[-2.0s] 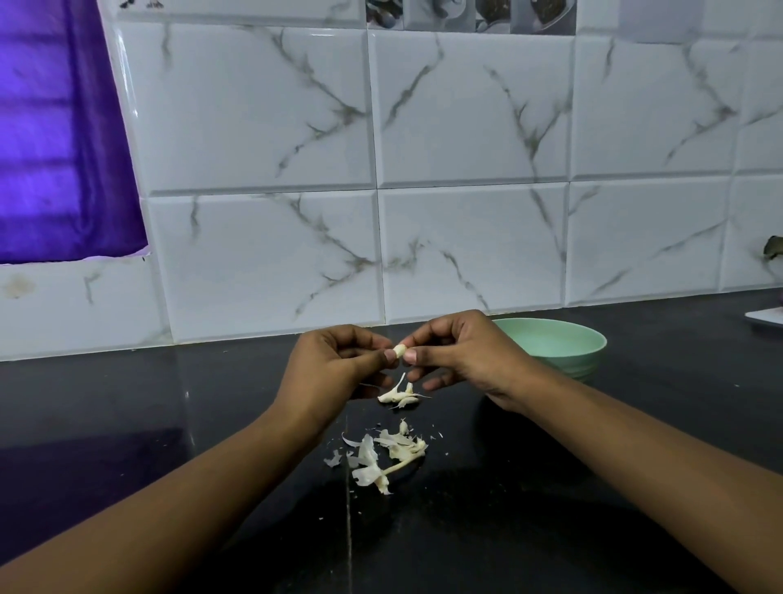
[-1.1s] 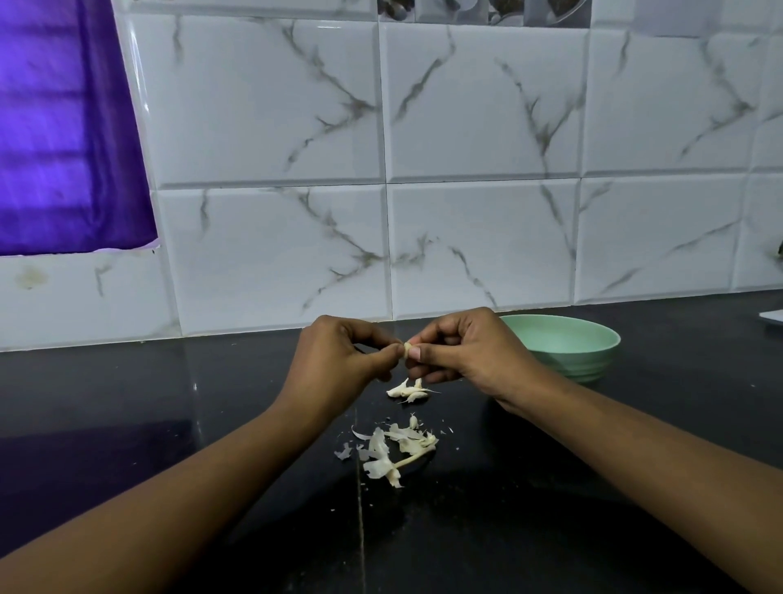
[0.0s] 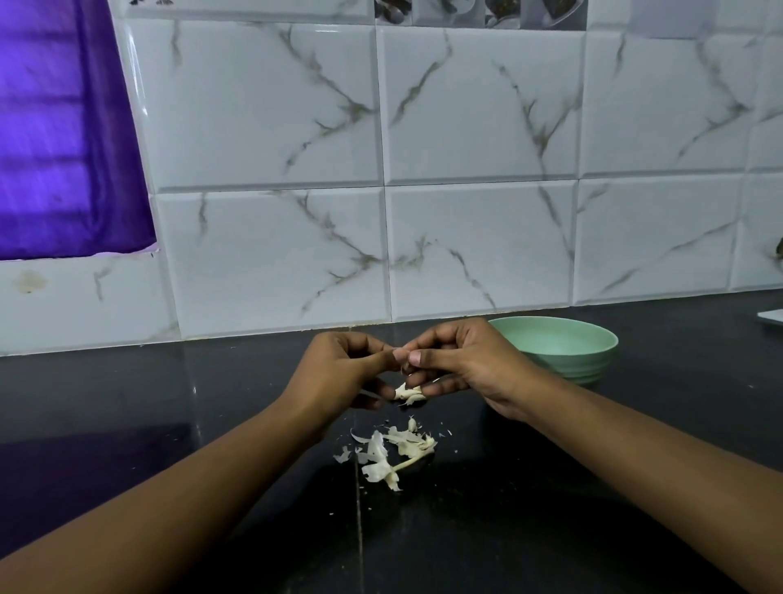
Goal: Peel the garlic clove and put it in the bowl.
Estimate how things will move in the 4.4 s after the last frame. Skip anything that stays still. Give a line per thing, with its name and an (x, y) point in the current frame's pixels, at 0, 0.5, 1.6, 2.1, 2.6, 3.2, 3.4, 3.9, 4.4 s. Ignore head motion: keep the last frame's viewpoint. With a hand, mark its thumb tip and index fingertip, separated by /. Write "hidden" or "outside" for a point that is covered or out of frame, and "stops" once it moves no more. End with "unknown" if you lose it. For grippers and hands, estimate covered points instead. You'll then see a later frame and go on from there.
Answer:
left hand: (406, 351)/(402, 361) (400, 347)/(399, 362) (400, 393)/(406, 391) (382, 403)/(401, 402) (401, 352)/(407, 356) (398, 351)/(402, 357) (405, 348)/(407, 353) (403, 348)/(395, 361) (404, 354)/(398, 366)

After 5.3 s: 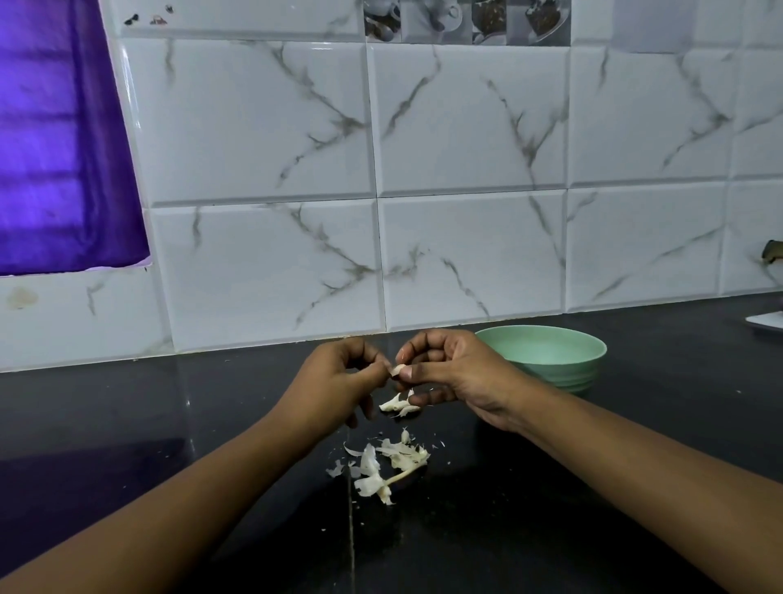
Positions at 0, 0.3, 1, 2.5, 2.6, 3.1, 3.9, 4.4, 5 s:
small garlic clove: (398, 370) (397, 371) (402, 367) (398, 363) (399, 364) (399, 360) (400, 366) (401, 363) (397, 348)
left hand: (386, 363)/(388, 375) (372, 357)/(385, 371) (400, 411)/(384, 404) (403, 374)/(391, 360) (406, 376)/(391, 362) (405, 371)/(390, 361) (408, 376)/(394, 343) (407, 375)/(389, 350) (394, 348)/(399, 358)
right hand: (397, 377)/(398, 361) (397, 381)/(396, 362) (402, 375)/(403, 358) (401, 375)/(402, 354) (401, 376)/(402, 356) (403, 369)/(400, 355) (400, 375)/(394, 355) (406, 372)/(398, 357) (399, 357)/(396, 344)

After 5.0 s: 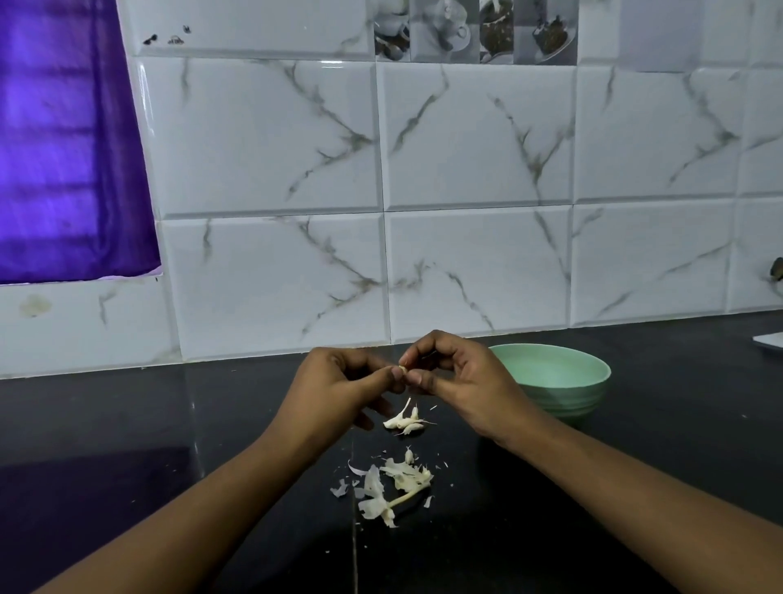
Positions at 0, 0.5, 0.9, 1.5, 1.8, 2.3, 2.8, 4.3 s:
left hand: (399, 370)/(404, 380) (393, 374)/(398, 386) (387, 378)/(394, 388) (405, 377)/(408, 394) (397, 376)/(407, 394) (405, 403)/(403, 405) (404, 436)/(380, 437) (387, 378)/(396, 387)

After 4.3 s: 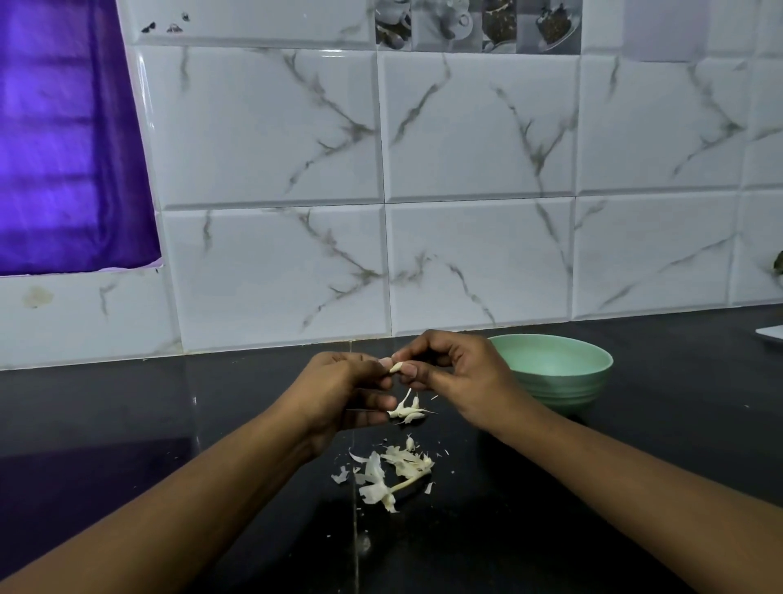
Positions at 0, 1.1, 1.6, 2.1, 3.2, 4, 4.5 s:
left hand: (388, 366)/(396, 374) (389, 358)/(394, 366) (389, 370)/(395, 369) (382, 367)/(392, 372) (400, 399)/(385, 399) (395, 378)/(394, 391) (387, 391)/(387, 393)
right hand: (399, 370)/(394, 361) (401, 361)/(401, 355) (402, 375)/(401, 358) (402, 385)/(401, 360) (403, 390)/(403, 373) (405, 382)/(405, 367) (406, 377)/(405, 363)

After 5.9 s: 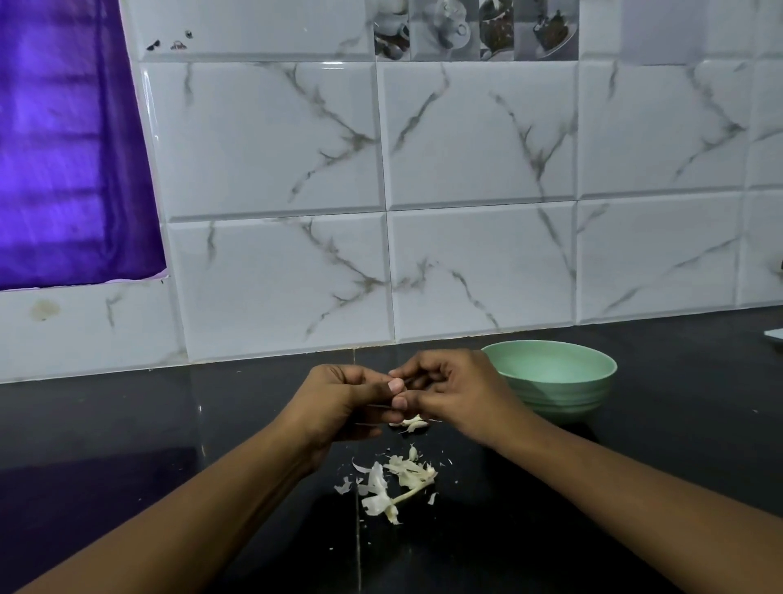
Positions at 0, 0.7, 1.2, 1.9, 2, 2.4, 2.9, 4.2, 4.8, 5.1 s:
small garlic clove: hidden hidden (439, 377) (557, 409) (557, 409) hidden hidden hidden hidden hidden
mint green bowl: (551, 378) (551, 378) (551, 378) (564, 368) (570, 369) (574, 365) (560, 360) stops
left hand: (405, 386)/(401, 390) (374, 366)/(383, 400) (383, 367)/(390, 370) (493, 380)/(501, 364) (497, 385)/(495, 351) (505, 376)/(507, 371) (370, 393)/(383, 389) (408, 401)/(412, 407) (407, 399)/(411, 406) (409, 390)/(415, 396)
right hand: (392, 405)/(389, 382) (413, 368)/(417, 390) (438, 347)/(408, 374) (561, 337)/(553, 329) (565, 347)/(555, 339) (552, 303)/(533, 303) (435, 401)/(411, 404) (417, 396)/(418, 400) (424, 397)/(421, 404) (413, 387)/(424, 394)

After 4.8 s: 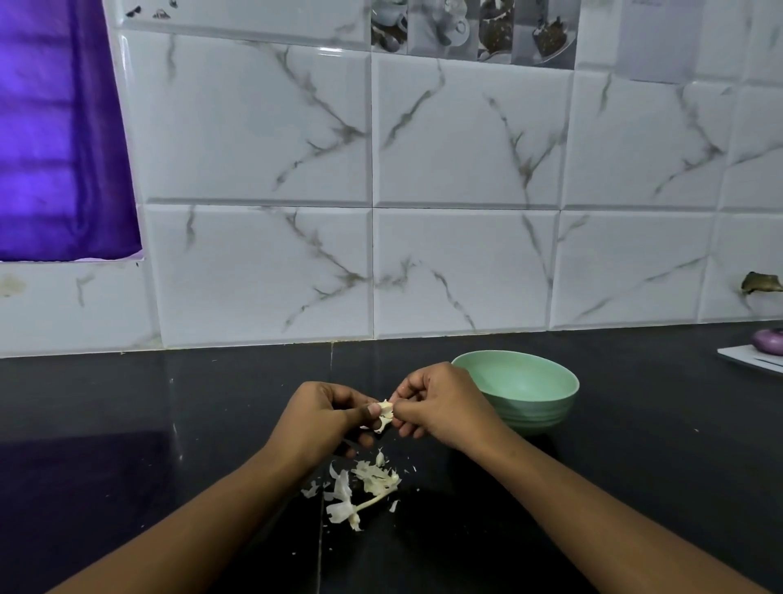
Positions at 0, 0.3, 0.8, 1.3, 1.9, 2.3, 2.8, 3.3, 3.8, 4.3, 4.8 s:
garlic clove with papery skin: (384, 409) (385, 400) (381, 385) (381, 378) (384, 388) (369, 374) (379, 386) (384, 384) stops
left hand: (377, 408)/(381, 414) (380, 400)/(386, 406) (375, 390)/(377, 392) (382, 390)/(384, 394) (381, 392)/(387, 399) (370, 381)/(378, 384) (377, 396)/(385, 393) (377, 391)/(381, 387) stops
right hand: (394, 406)/(391, 414) (384, 397)/(394, 406) (385, 392)/(379, 387) (385, 382)/(387, 373) (386, 388)/(390, 383) (377, 404)/(380, 398) (390, 414)/(384, 411) (394, 385)/(396, 381) (395, 383)/(395, 389) (393, 382)/(395, 387) (387, 383)/(389, 396)

